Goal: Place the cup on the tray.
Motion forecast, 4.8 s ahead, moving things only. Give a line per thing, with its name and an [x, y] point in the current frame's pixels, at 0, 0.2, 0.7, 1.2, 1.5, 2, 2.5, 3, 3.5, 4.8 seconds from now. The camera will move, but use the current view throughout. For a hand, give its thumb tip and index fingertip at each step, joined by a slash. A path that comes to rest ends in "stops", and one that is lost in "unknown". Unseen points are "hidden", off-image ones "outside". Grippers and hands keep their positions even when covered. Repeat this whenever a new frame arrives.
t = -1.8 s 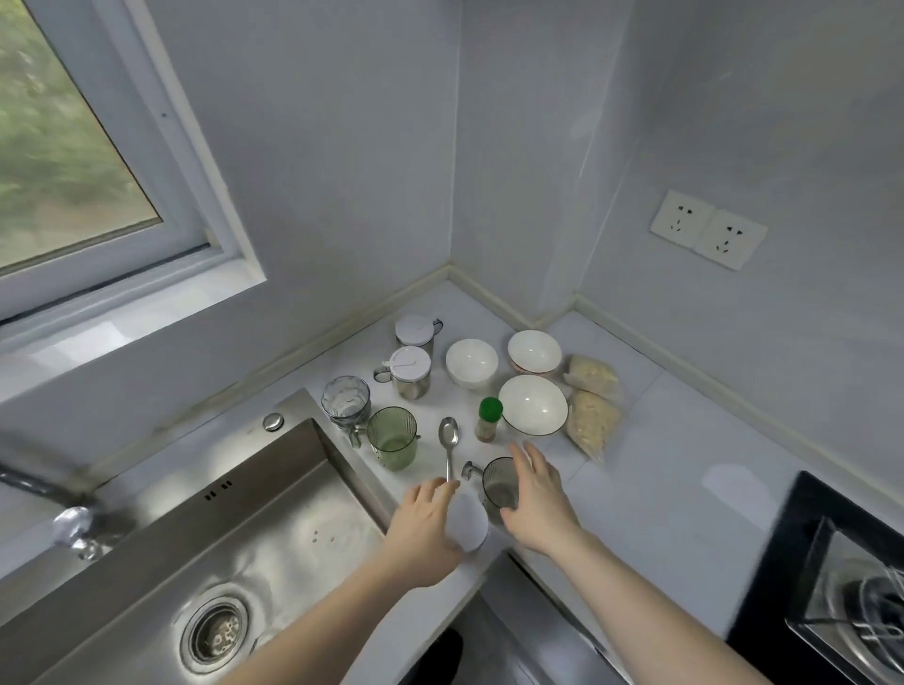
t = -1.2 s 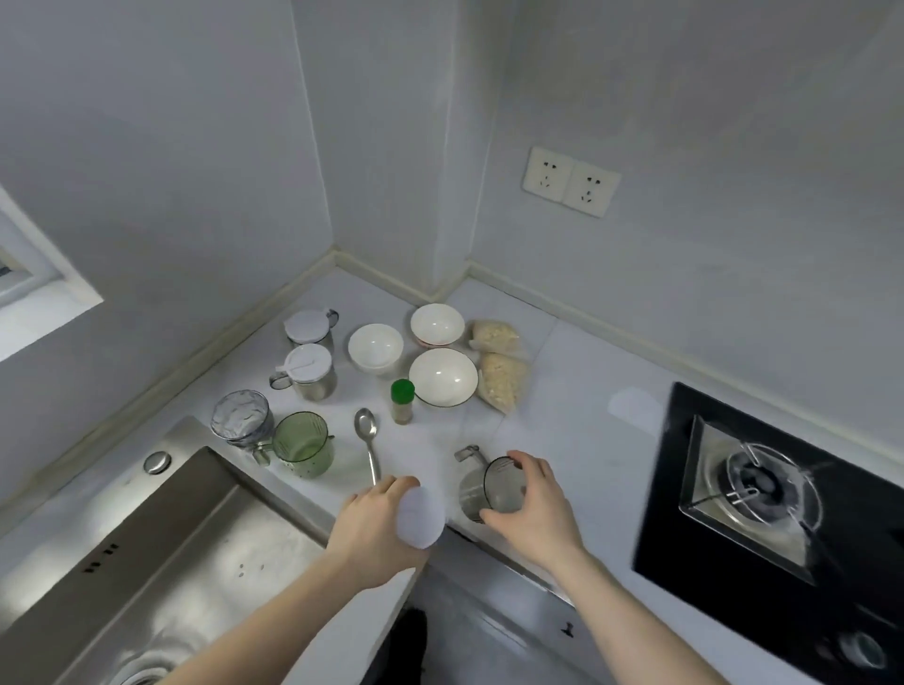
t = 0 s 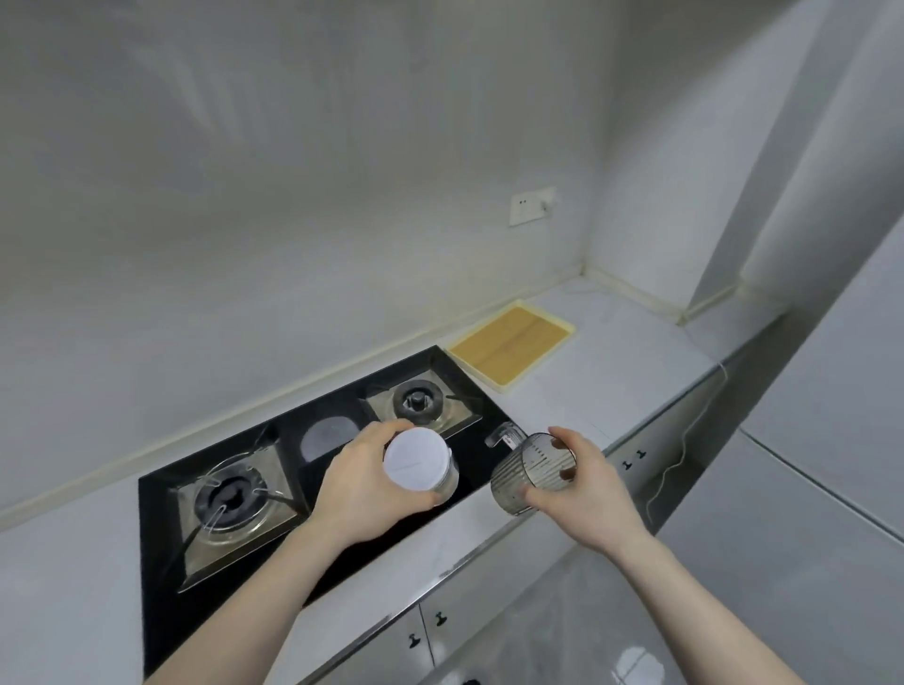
white-lidded glass spice jar: [422, 465] [452, 411] [483, 360] [511, 330] [513, 341] [513, 353] [507, 353] [507, 353] [507, 353] hidden
smoky gray ribbed mug: [534, 472] [554, 416] [569, 363] [569, 319] [572, 313] [557, 312] [527, 329] [530, 332] [530, 332] hidden
left hand: [450, 494]/[422, 433] [473, 437]/[450, 385] [505, 373]/[481, 343] [520, 344]/[504, 315] [513, 352]/[506, 329] [510, 366]/[504, 335] [514, 382]/[508, 344] [510, 375]/[496, 342] [401, 464]/[363, 423] outside
right hand: [521, 492]/[546, 428] [543, 431]/[566, 381] [561, 373]/[577, 343] [564, 325]/[567, 302] [567, 318]/[568, 296] [552, 318]/[552, 301] [519, 333]/[521, 314] [527, 316]/[523, 299] [419, 395]/[392, 370] outside

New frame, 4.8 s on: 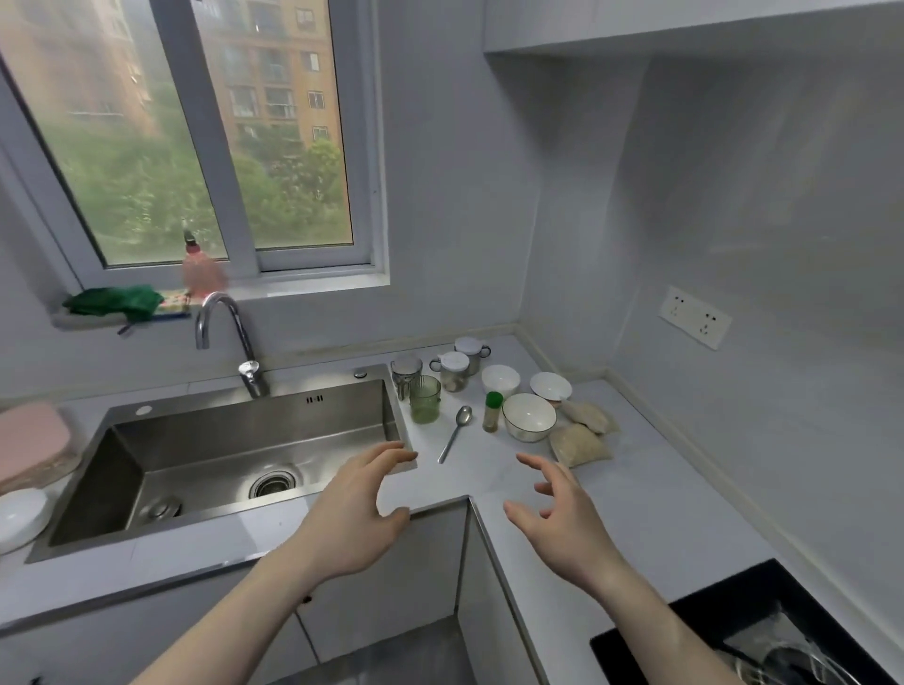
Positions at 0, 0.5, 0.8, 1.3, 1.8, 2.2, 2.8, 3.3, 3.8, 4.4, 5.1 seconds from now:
green ribbed mug: [424, 400] [424, 400] [424, 400] [424, 400] [424, 400] [426, 400] [429, 421] [472, 427] [567, 524] outside hidden
clear textured glass cup: [405, 374] [405, 374] [405, 374] [405, 374] [405, 374] [405, 374] [406, 380] [398, 387] [511, 452] outside hidden
left hand: [403, 510]/[417, 454] [415, 438]/[426, 406] [422, 411]/[435, 392] [435, 426]/[447, 413] [440, 439]/[448, 432] [421, 385]/[427, 373] [404, 382]/[398, 380] [390, 388]/[387, 381] [489, 450]/[485, 441] outside unknown
right hand: [510, 500]/[517, 454] [501, 436]/[509, 405] [494, 416]/[507, 391] [491, 410]/[503, 393] [489, 407]/[498, 385] [486, 402]/[490, 382] [426, 410]/[420, 406] [457, 404]/[459, 408] [550, 507]/[548, 504] outside unknown

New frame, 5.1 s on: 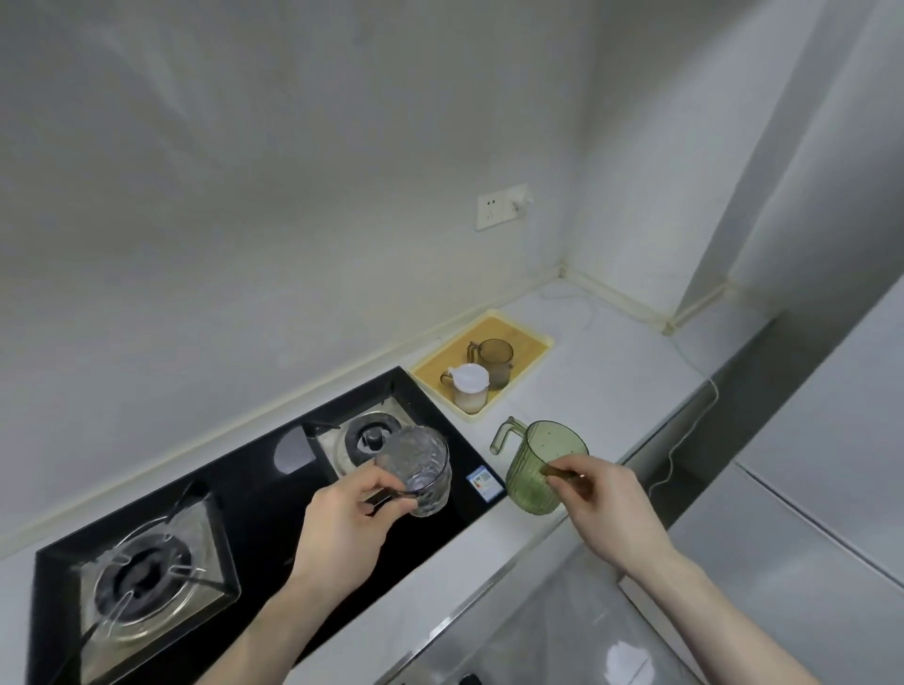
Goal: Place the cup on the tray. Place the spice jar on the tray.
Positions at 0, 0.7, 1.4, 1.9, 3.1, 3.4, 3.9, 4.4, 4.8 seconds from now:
green ribbed mug: [545, 466] [552, 337] [527, 331] [523, 339] stops
clear textured glass cup: [415, 469] [435, 358] [461, 335] [472, 318] [545, 285] [540, 308] [538, 329] [561, 302] hidden
left hand: [413, 502]/[407, 499] [436, 385]/[432, 378] [467, 355]/[458, 352] [475, 339]/[466, 336] [479, 344]/[475, 332] [488, 375]/[467, 368] [502, 392]/[469, 369] [500, 389]/[470, 364] [420, 474]/[373, 455]
right hand: [552, 480]/[543, 477] [562, 342]/[548, 343] [535, 331]/[522, 330] [535, 344]/[519, 344] [556, 275]/[549, 281] [550, 299]/[544, 305] [549, 322]/[541, 323] [530, 311]/[514, 300] [435, 397]/[410, 389]

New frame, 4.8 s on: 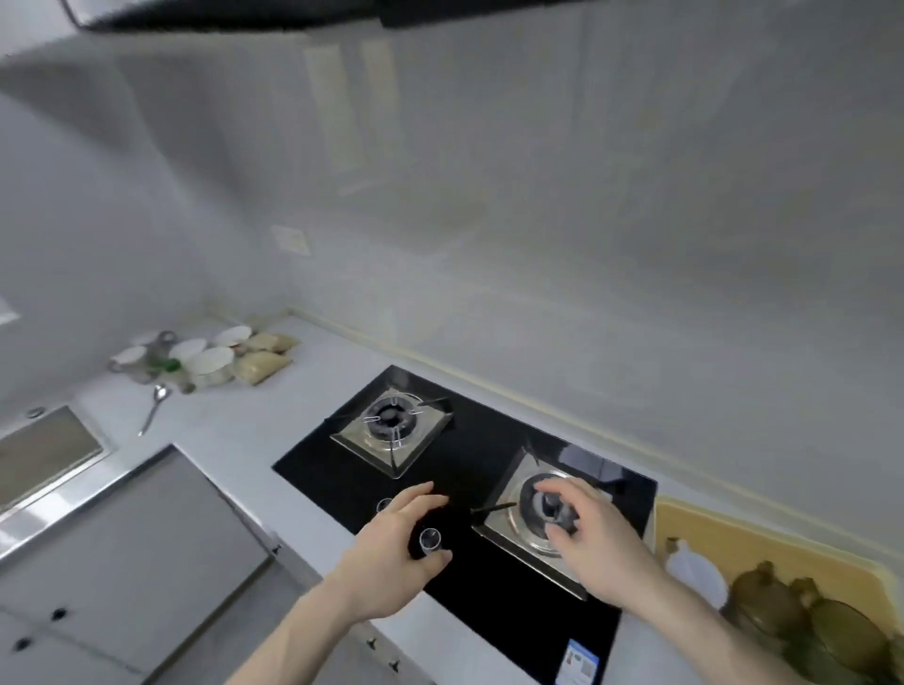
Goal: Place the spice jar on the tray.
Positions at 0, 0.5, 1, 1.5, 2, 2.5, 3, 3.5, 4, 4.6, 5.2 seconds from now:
small green-capped spice bottle: [178, 374] [178, 374] [178, 374] [178, 374] [178, 374] [178, 374] [168, 375] [171, 374] [103, 383] [103, 389] [96, 386]
left hand: [450, 547]/[449, 492] [86, 635]/[92, 577] outside outside [16, 419]/[21, 403] [68, 375]/[79, 364] [134, 369]/[149, 355] [152, 366]/[158, 358] [91, 378]/[94, 368] [97, 387]/[100, 378] [73, 394]/[78, 379]
right hand: [549, 522]/[533, 488] [225, 539]/[209, 501] [107, 503]/[92, 472] [102, 412]/[92, 393] [130, 379]/[126, 363] [145, 366]/[153, 354] [177, 363]/[186, 354] [184, 363]/[191, 356] [157, 368]/[156, 363] [151, 387]/[151, 384] [136, 401]/[144, 399]

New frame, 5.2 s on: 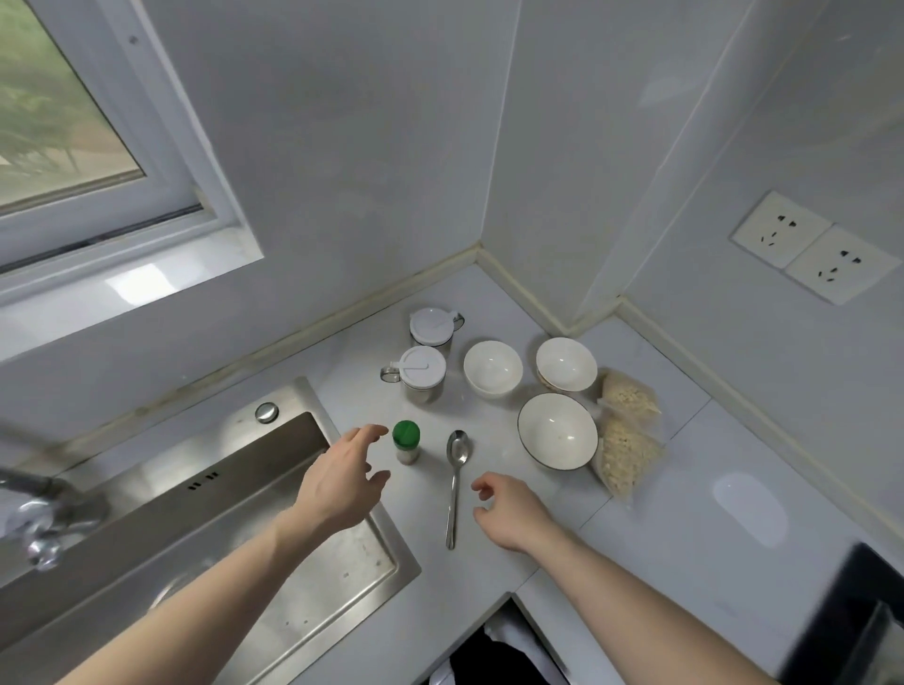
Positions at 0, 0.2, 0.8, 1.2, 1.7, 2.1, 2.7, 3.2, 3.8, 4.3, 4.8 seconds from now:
white-lidded glass spice jar: [422, 374] [422, 374] [422, 374] [423, 375] [401, 369] [358, 348] [354, 362] [565, 504] outside hidden hidden
white-lidded glass spice jar: [432, 331] [432, 331] [432, 331] [432, 331] [432, 331] [429, 342] [459, 334] [702, 570] outside hidden hidden
left hand: [384, 467]/[384, 428] [374, 483]/[373, 444] [395, 413]/[394, 377] [405, 387]/[397, 360] [370, 374]/[369, 378] [329, 362]/[325, 371] [316, 394]/[311, 403] [535, 543]/[523, 560] outside unknown
right hand: [478, 505]/[474, 485] [450, 509]/[461, 496] [463, 500]/[474, 495] [482, 404]/[481, 392] [466, 336]/[453, 310] [452, 343]/[450, 339] [481, 353]/[490, 352] [745, 621]/[760, 619] outside unknown

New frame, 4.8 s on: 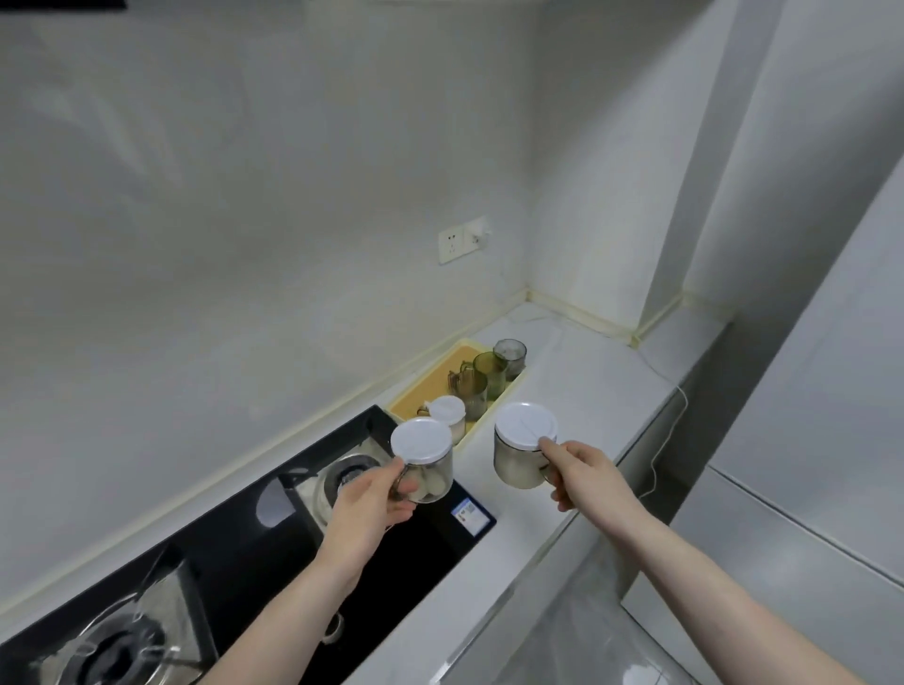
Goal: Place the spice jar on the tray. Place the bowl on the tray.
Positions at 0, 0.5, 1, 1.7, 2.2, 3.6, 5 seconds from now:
white-lidded glass spice jar: [422, 458] [422, 372] [408, 354] [403, 361] [413, 378] [411, 376] hidden
white-lidded glass spice jar: [524, 443] [518, 347] [491, 306] [447, 315] [438, 334] [442, 352] hidden
left hand: [400, 455]/[412, 473] [402, 369]/[414, 389] [398, 352]/[407, 364] [400, 377]/[416, 374] [414, 402]/[426, 395] [413, 395]/[415, 400] unknown
right hand: [542, 435]/[548, 472] [530, 348]/[538, 371] [495, 303]/[504, 323] [461, 318]/[458, 326] [452, 335]/[448, 340] [457, 350]/[457, 355] outside

